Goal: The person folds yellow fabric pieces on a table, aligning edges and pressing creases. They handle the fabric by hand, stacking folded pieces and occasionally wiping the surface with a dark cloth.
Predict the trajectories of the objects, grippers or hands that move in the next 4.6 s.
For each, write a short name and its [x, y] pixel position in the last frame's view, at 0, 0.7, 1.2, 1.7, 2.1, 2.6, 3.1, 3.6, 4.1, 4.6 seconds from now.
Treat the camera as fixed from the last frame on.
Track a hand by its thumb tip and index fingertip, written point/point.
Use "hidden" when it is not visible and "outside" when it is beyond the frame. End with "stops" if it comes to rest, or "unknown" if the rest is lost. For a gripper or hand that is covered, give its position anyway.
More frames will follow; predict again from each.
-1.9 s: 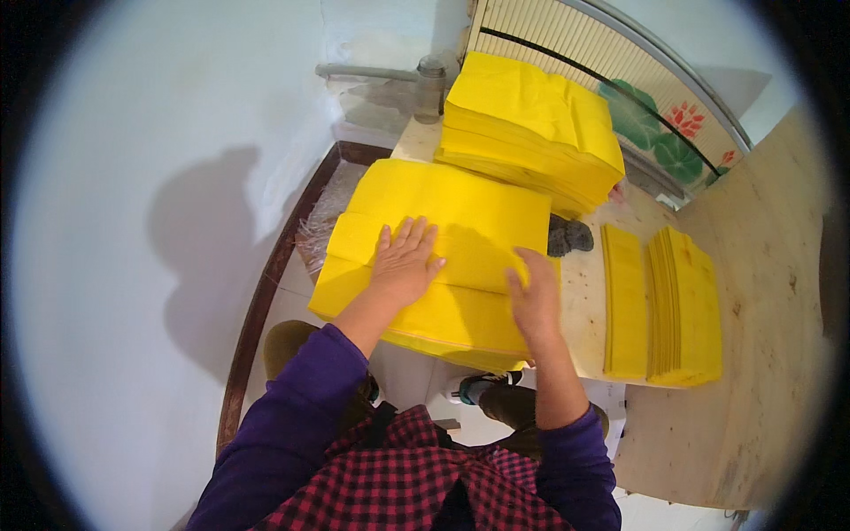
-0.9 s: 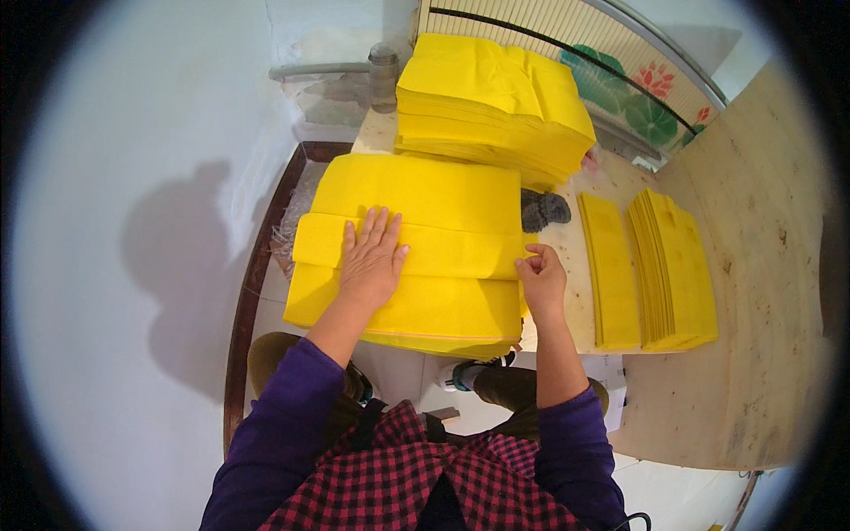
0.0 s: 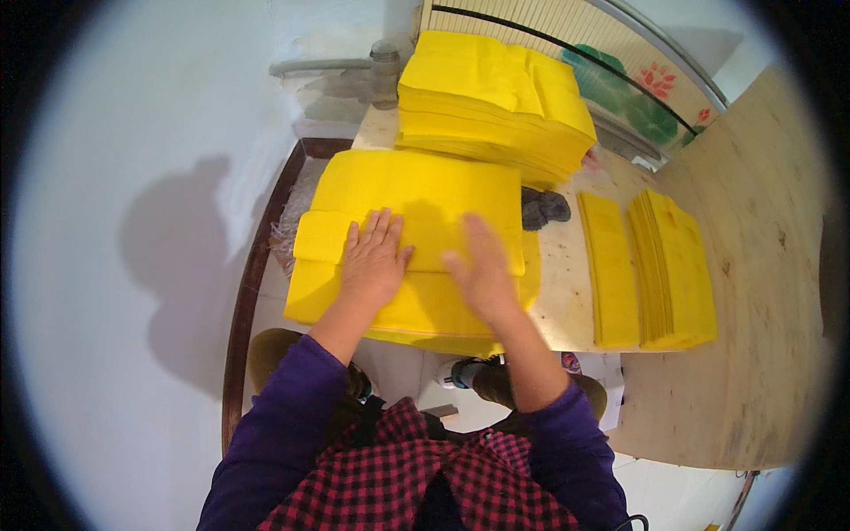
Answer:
folded yellow fabric piece: [418, 244] [409, 243] [404, 235] [406, 240] [399, 241] [409, 238] [408, 242] [409, 237] [410, 228] [409, 250]
left hand: [406, 249]/[395, 217] [358, 241]/[335, 211] [342, 233]/[321, 199] [356, 243]/[329, 217] unknown
right hand: [448, 258]/[468, 222] [461, 261]/[495, 229] [455, 258]/[493, 226] [459, 259]/[496, 225] [396, 259]/[422, 221] [464, 254]/[488, 221] [467, 264]/[490, 234] [503, 278]/[488, 275] [533, 259]/[516, 258] [517, 256]/[515, 248]

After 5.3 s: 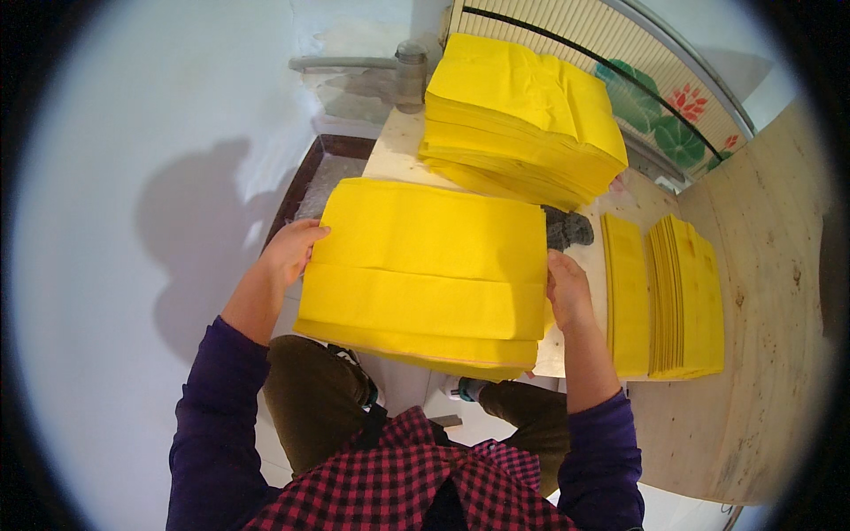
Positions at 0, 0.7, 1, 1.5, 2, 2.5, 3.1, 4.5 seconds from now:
folded yellow fabric piece: [432, 260] [420, 258] [420, 258] [422, 258] [423, 258] [426, 258] [425, 264] [430, 284]
left hand: [327, 230]/[333, 229] [328, 232]/[332, 231] [327, 230]/[333, 228] [322, 227]/[327, 225] [320, 225]/[327, 225] [336, 219]/[341, 215] [323, 234]/[327, 222] [381, 275]/[377, 239]
right hand: [551, 255]/[541, 252] [543, 252]/[551, 241] [539, 254]/[544, 241] [545, 252]/[551, 241] [534, 250]/[545, 236] [533, 243]/[534, 239] [537, 256]/[538, 250] [538, 281]/[535, 267]

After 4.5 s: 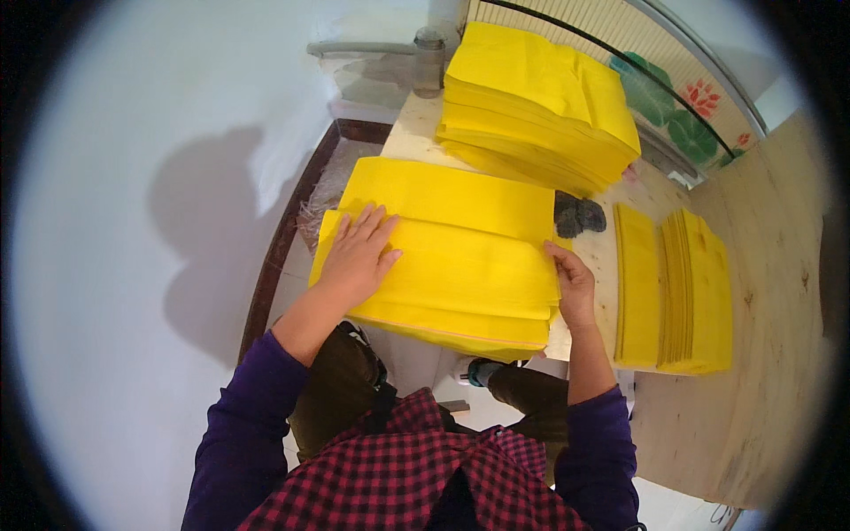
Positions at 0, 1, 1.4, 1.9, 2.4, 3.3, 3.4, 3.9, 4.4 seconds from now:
folded yellow fabric piece: [445, 263] [433, 266] [428, 264] [424, 262] [428, 266] [430, 263] [428, 264] [428, 262] [421, 260]
left hand: [397, 252]/[393, 217] [392, 261]/[385, 226] [395, 263]/[386, 229] [392, 267]/[382, 233] [393, 266]/[381, 232] [405, 244]/[375, 208] unknown
right hand: [551, 265]/[548, 251] [549, 248]/[551, 231] [539, 255]/[552, 229] [404, 266]/[434, 220] [479, 262]/[516, 230] [444, 266]/[483, 228] [427, 272]/[463, 231] [495, 261]/[517, 233] [487, 245]/[488, 231]

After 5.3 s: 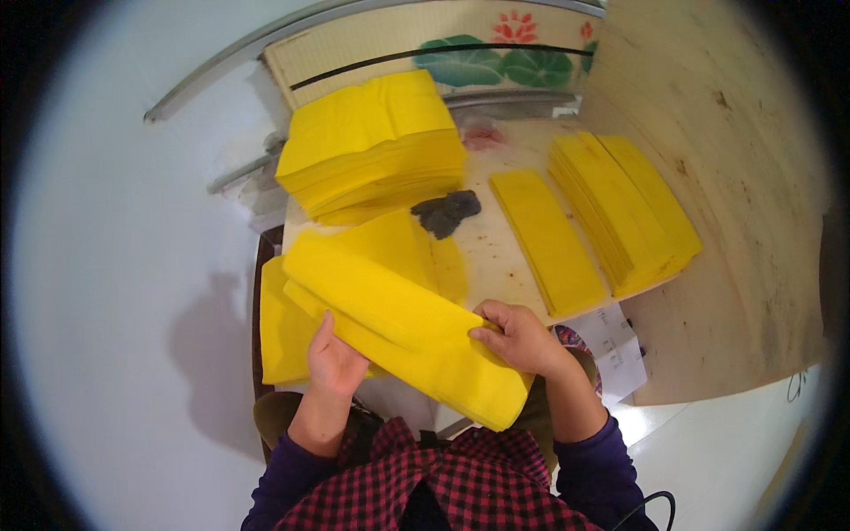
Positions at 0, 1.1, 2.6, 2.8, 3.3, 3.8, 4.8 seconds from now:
folded yellow fabric piece: [401, 327] [539, 238] [542, 239] stops
left hand: [324, 312]/[348, 291] [508, 183]/[511, 181] [340, 316]/[330, 289] [336, 320]/[326, 293] [332, 326]/[323, 299] [319, 336]/[309, 308] [305, 344]/[296, 321]
right hand: [474, 333]/[475, 323] [583, 268]/[580, 259] [587, 275]/[584, 266] [588, 276]/[588, 266] [606, 307]/[615, 300] [588, 282]/[612, 286] [568, 309]/[591, 297]

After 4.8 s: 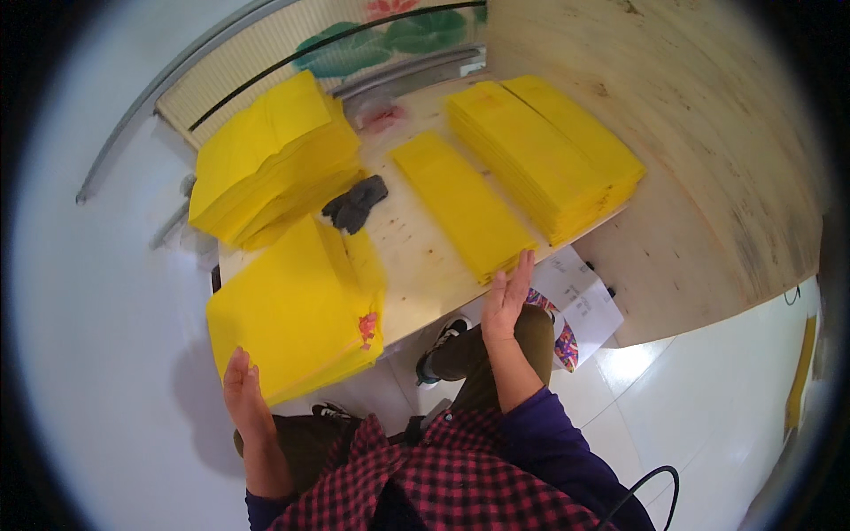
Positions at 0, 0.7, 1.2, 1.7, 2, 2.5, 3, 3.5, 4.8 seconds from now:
left hand: [251, 371]/[239, 351] [225, 404]/[224, 393] [234, 388]/[232, 384] [226, 327]/[223, 321] [233, 349]/[233, 343] [239, 348]/[237, 338] [238, 339]/[236, 328] [237, 344]/[235, 334] [232, 382]/[225, 366]
right hand: [501, 272]/[526, 253] [414, 307]/[405, 299] [333, 318]/[332, 309] [324, 273]/[327, 259] [336, 288]/[334, 276] [339, 286]/[337, 274] [327, 288]/[327, 276] [331, 282]/[331, 268] [339, 296]/[332, 279]

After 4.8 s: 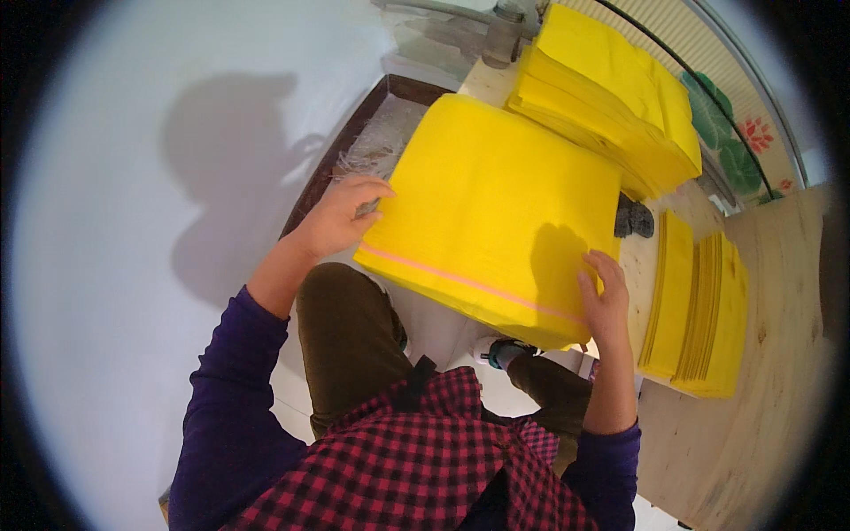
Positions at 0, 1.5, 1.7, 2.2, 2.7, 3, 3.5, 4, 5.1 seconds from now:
left hand: [377, 216]/[391, 195] [371, 227]/[380, 218] [370, 201]/[378, 186] [376, 208]/[380, 191] [376, 211]/[379, 193] [374, 210]/[378, 192] [372, 197]/[379, 184] [370, 199]/[379, 185] [376, 206]/[380, 187]
right hand: [584, 277]/[590, 257] [611, 320]/[613, 304] [636, 316]/[623, 296] [597, 308]/[603, 292] [587, 305]/[591, 296] [589, 297]/[592, 284] [601, 285]/[601, 282] [593, 290]/[592, 298] [598, 290]/[599, 299]

